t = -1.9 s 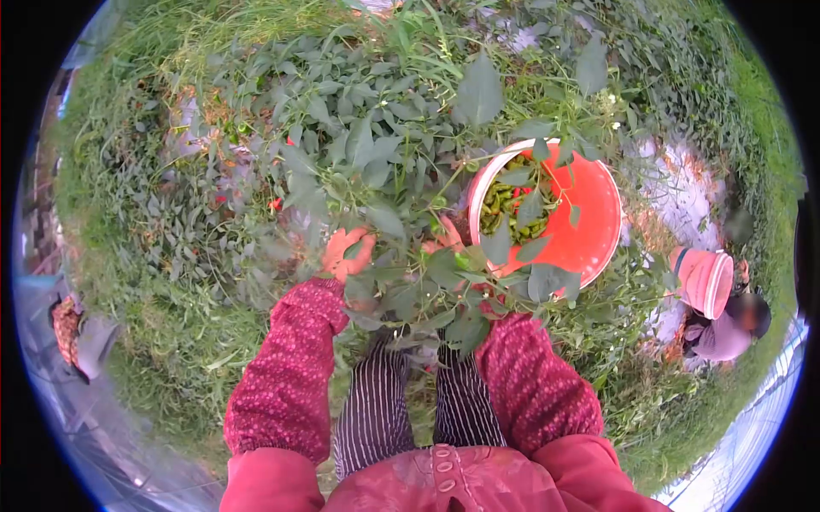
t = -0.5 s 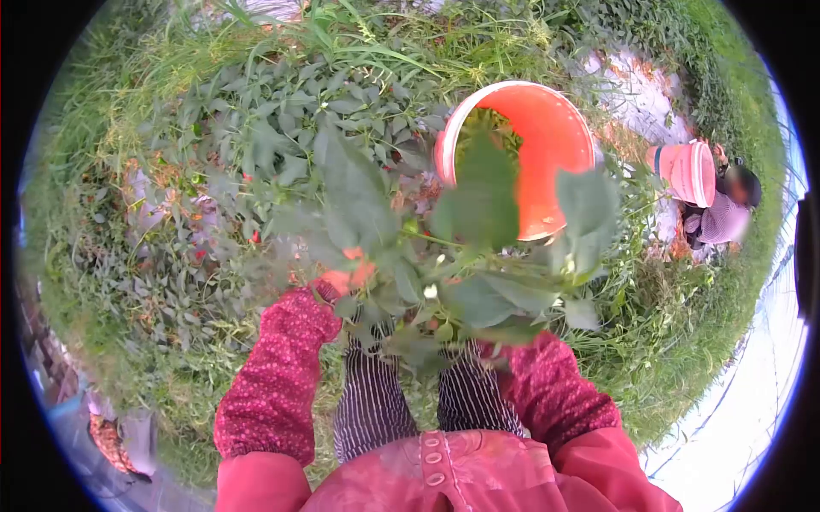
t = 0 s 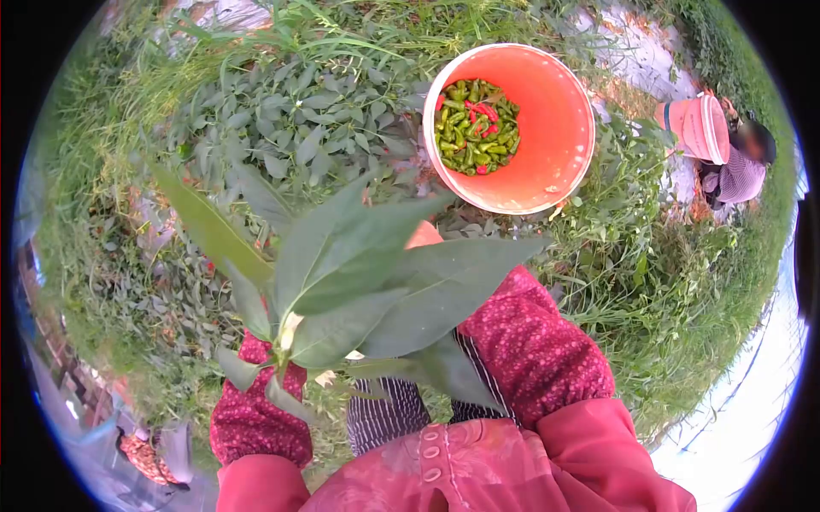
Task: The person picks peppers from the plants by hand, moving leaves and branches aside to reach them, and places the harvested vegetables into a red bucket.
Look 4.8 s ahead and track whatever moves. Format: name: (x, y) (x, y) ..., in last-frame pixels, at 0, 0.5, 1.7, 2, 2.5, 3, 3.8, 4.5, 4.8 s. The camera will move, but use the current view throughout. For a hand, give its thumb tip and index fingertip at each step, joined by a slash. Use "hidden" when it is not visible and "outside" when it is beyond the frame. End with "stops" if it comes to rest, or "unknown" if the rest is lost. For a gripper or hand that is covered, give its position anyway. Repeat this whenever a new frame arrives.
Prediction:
leafy pepper plant: (340, 288) (309, 265) (331, 338) (357, 328) (442, 304) (424, 272) (409, 207) (409, 207) (461, 123)
handful of green peppers: hidden hidden hidden hidden hidden (466, 413) (426, 375) (644, 281) (578, 164)
left hand: (323, 258)/(324, 245) (337, 259)/(336, 245) (356, 284)/(356, 275) (364, 281)/(364, 277) (392, 276)/(392, 268) (350, 396)/(361, 377) (292, 428)/(285, 424) (357, 426)/(354, 330) (612, 180)/(625, 118)
right hand: (378, 250)/(374, 230) (403, 304)/(391, 296) (356, 304)/(334, 276) (377, 303)/(370, 282) (449, 324)/(449, 311) (459, 409)/(439, 371) (409, 387)/(400, 354) (683, 267)/(664, 210) (622, 182)/(610, 167)

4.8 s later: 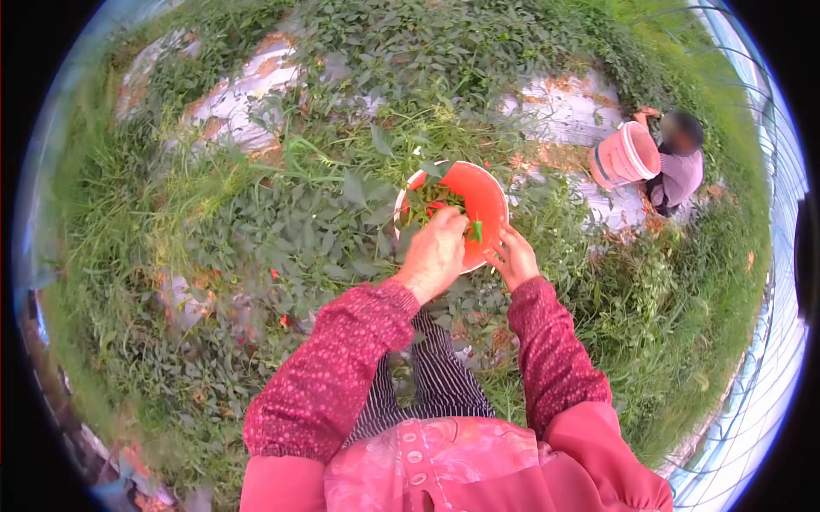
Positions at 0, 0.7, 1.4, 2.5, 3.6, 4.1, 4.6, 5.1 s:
leafy pepper plant: (410, 224) (388, 348) (348, 385) hidden hidden hidden hidden hidden
left hand: (455, 235)/(457, 209) (403, 372)/(400, 367) (371, 396)/(379, 392) (359, 322)/(357, 317) (357, 316)/(355, 308) (350, 323)/(352, 316) (355, 286)/(360, 272) (316, 290)/(323, 271)
right hand: (502, 232)/(499, 226) (452, 220)/(445, 215) (366, 346)/(354, 342) (367, 314)/(366, 315) (357, 321)/(361, 325) (363, 323)/(373, 316) (360, 323)/(354, 306) (356, 319)/(352, 303)

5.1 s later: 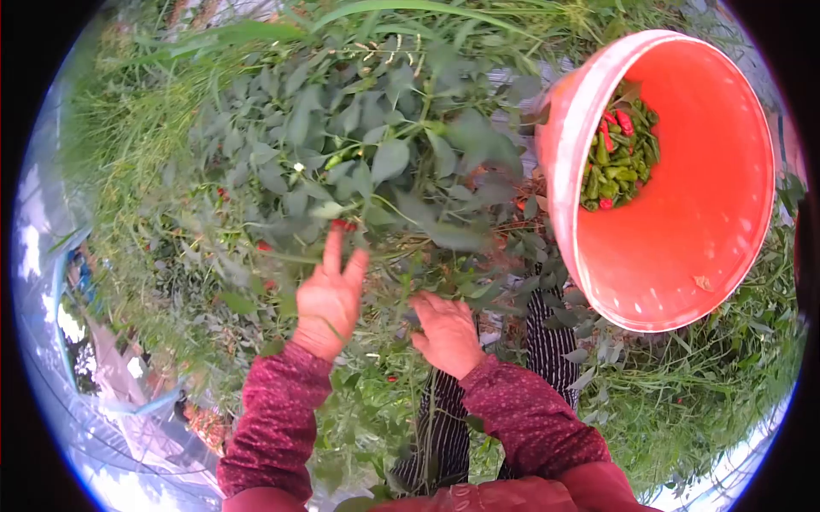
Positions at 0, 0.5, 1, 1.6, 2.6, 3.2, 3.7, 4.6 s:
bushy pepper plant: (365, 160) (365, 160) (370, 167) (365, 197) (356, 211) (368, 187) (370, 183) (379, 184)
left hand: (340, 284)/(354, 241) (374, 343)/(379, 313) (388, 354)/(393, 326) (296, 366)/(305, 345) (338, 361)/(340, 340) (368, 251)/(372, 232) (345, 274)/(349, 248) (368, 243)/(369, 227)
right hand: (418, 335)/(417, 300) (408, 296)/(405, 249) (374, 264)/(389, 213) (371, 316)/(353, 276) (364, 318)/(348, 292) (370, 320)/(356, 297) (371, 318)/(359, 297) (372, 315)/(357, 290)

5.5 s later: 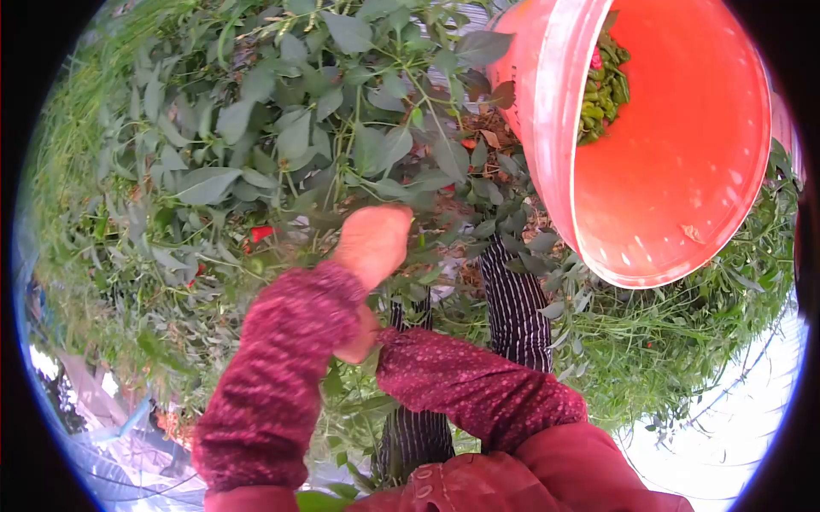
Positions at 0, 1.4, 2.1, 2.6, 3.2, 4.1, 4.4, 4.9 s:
bushy pepper plant: (314, 147) (315, 168) (310, 154) (311, 161) (312, 162) (321, 174) (316, 172) (311, 177)
handful of green peppers: hidden (401, 366) (554, 241) hidden hidden hidden hidden hidden
left hand: (394, 232)/(398, 224) (383, 370)/(400, 350) (555, 293)/(557, 234) (413, 277)/(416, 257) (358, 324)/(358, 315) (324, 306)/(334, 299) (321, 305)/(336, 297) (341, 329)/(355, 316)
right hand: (311, 326)/(295, 302) (309, 312)/(288, 289) (302, 334)/(288, 308) (302, 338)/(288, 313) (404, 246)/(400, 231) (422, 251)/(421, 240) (395, 239)/(395, 226) (417, 245)/(416, 231)

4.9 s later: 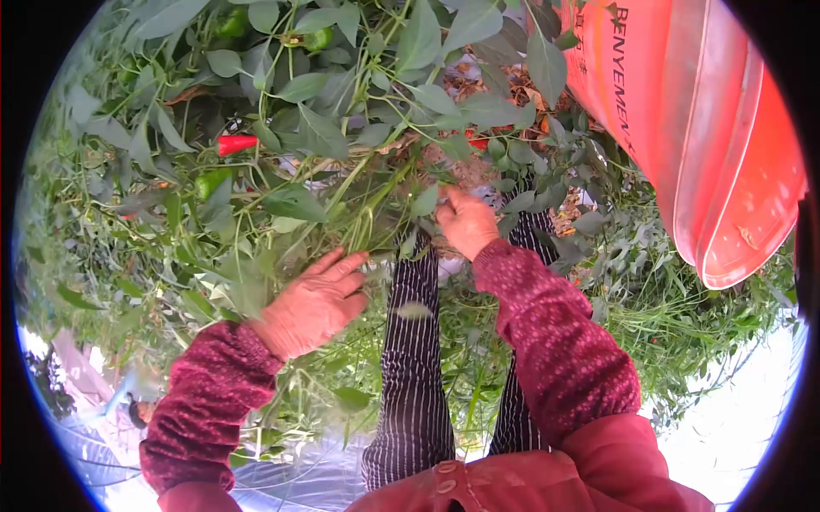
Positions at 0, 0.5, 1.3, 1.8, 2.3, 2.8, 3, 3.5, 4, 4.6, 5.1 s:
bushy pepper plant: (314, 115) (304, 98) (261, 80) (243, 99) (225, 158) (241, 200) (234, 210) (230, 204) (258, 224) (298, 256) (300, 326)
red pepper: (236, 145) (236, 145) (236, 145) (232, 224) (241, 382) (235, 435) (275, 410) (249, 477) outside hidden hidden
left hand: (342, 314)/(361, 298) (360, 308)/(379, 267) (255, 256)/(247, 230) (228, 247)/(231, 226) (252, 364)/(245, 341) (249, 427)/(253, 420) (292, 401)/(291, 389) (326, 444)/(323, 429) outside (300, 434)/(301, 415) (397, 472)/(391, 460)
right hand: (438, 211)/(437, 194) (387, 238)/(380, 233) (293, 239)/(295, 226) (316, 261)/(310, 252) (297, 319)/(288, 301) (296, 310)/(289, 277) (288, 302)/(288, 275) (304, 316)/(287, 272) (346, 373)/(329, 350) (379, 393)/(339, 379) (394, 425)/(369, 388)

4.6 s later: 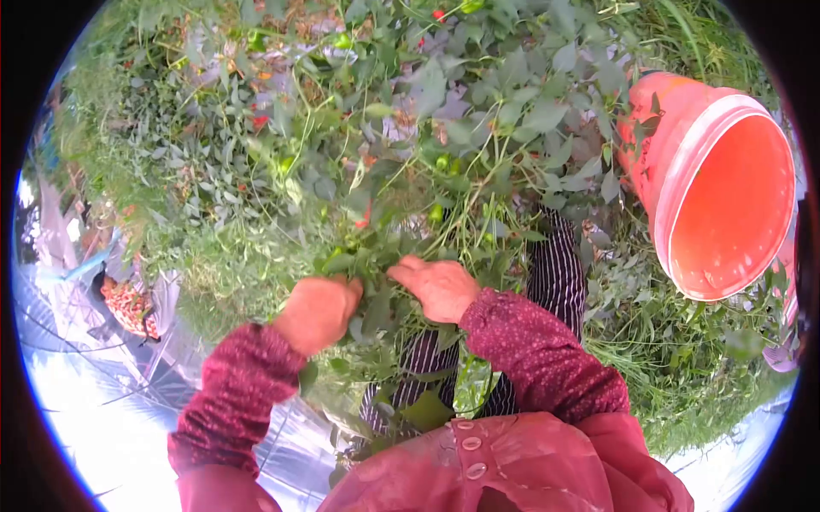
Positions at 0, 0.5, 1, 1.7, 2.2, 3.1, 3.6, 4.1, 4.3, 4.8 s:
bushy pepper plant: (423, 166) (402, 214) (407, 214) (418, 203) (414, 212) (416, 221) (397, 222) (410, 209) (403, 213) (406, 200)
red pepper: hidden hidden hidden (313, 332) (328, 356) (349, 386) (392, 394) (310, 431) hidden hidden
green pepper: hidden hidden hidden hidden hidden hidden hidden (332, 425) (336, 453) (374, 301)
left hand: (342, 313)/(352, 295) (409, 380)/(410, 366) (327, 289)/(329, 269) (339, 309)/(333, 292) (404, 354)/(408, 341) (374, 386)/(376, 374) (419, 400)/(416, 375) (351, 433)/(338, 425) (350, 458)/(341, 453) (392, 317)/(385, 306)
right hand: (427, 297)/(398, 275) (445, 316)/(423, 288) (436, 321)/(418, 290) (420, 309)/(406, 277) (411, 308)/(404, 278) (401, 298)/(404, 259) (398, 298)/(410, 255) (408, 298)/(416, 252) (411, 297)/(419, 254) (411, 300)/(413, 250)

